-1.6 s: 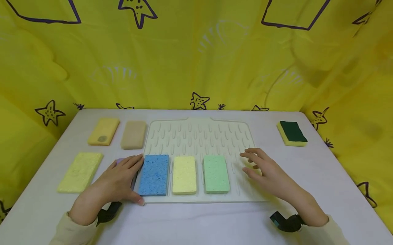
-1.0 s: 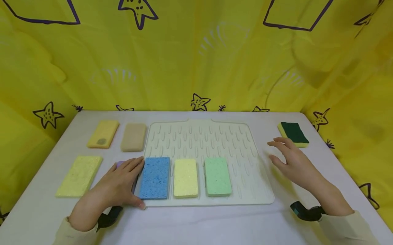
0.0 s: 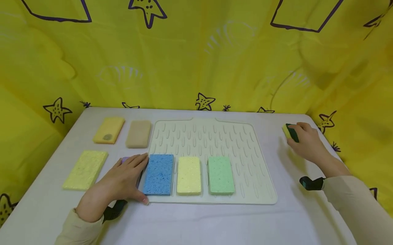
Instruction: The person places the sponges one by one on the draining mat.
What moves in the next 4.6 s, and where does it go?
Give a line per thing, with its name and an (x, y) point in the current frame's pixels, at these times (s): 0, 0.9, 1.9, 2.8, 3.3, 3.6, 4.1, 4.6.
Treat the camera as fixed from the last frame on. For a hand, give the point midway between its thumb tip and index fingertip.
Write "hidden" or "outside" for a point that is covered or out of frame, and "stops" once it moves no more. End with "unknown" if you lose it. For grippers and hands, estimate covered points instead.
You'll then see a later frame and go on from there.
yellow sponge with dark green scouring pad: (295, 134) (296, 133) (288, 135) (271, 151) (264, 155) (259, 161) (254, 167) (251, 172)
right hand: (292, 133) (292, 132) (286, 131) (269, 144) (261, 149) (256, 154) (250, 160) (246, 167)

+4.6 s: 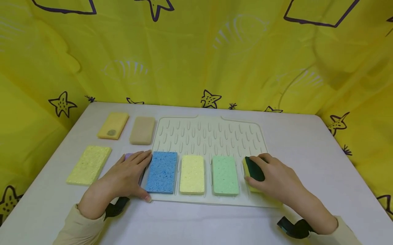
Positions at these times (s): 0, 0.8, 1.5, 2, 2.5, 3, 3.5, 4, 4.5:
purple sponge: (132, 169) (132, 169) (132, 169) (132, 169) (132, 169) (132, 169) (132, 169) (132, 172) (139, 158)
right hand: (252, 168) (252, 168) (265, 151) (265, 141) stops

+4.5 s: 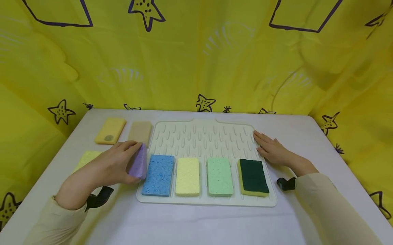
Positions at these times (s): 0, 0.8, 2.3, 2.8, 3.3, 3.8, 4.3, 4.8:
purple sponge: (135, 161) (161, 149) (209, 140) (223, 139) (231, 135) (248, 137) (247, 140) (246, 140)
left hand: (144, 161) (172, 148) (220, 144) (231, 141) (240, 137) (256, 139) (255, 144) (247, 138)

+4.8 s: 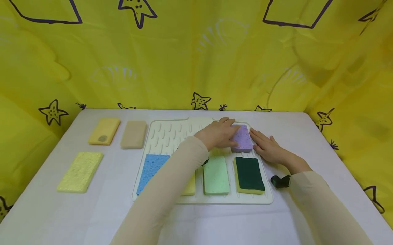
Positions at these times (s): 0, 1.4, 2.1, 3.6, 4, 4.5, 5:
beige sponge: (134, 135) (134, 135) (134, 135) (134, 134) (134, 135) (136, 131) (143, 130)
left hand: (242, 136) (194, 126) (172, 128) (145, 132) (144, 132) (146, 126) (154, 123)

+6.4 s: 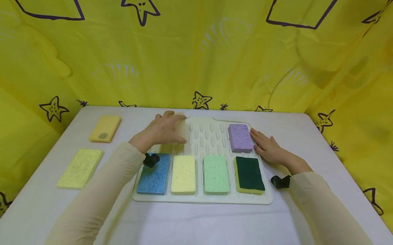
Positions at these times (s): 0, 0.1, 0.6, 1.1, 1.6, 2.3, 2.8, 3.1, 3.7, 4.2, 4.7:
beige sponge: (176, 130) (177, 131) (183, 132) (189, 133) (197, 133) (208, 135) (214, 137) stops
left hand: (188, 129) (189, 131) (194, 134) (200, 135) (208, 134) (218, 136) (226, 140) (227, 142) (222, 135) (197, 131) (171, 137)

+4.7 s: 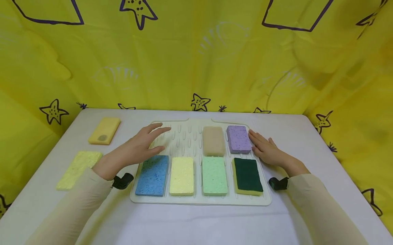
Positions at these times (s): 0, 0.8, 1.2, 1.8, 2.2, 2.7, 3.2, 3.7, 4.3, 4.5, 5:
large pale yellow sponge: (79, 170) (79, 170) (79, 170) (79, 170) (79, 170) (80, 171) (80, 170) (81, 169) (87, 164) (90, 161) (101, 154)
left hand: (169, 139) (137, 147) (125, 151) (110, 157) (100, 160) (95, 162) (96, 161) (97, 160) (104, 153) (106, 149) (116, 143)

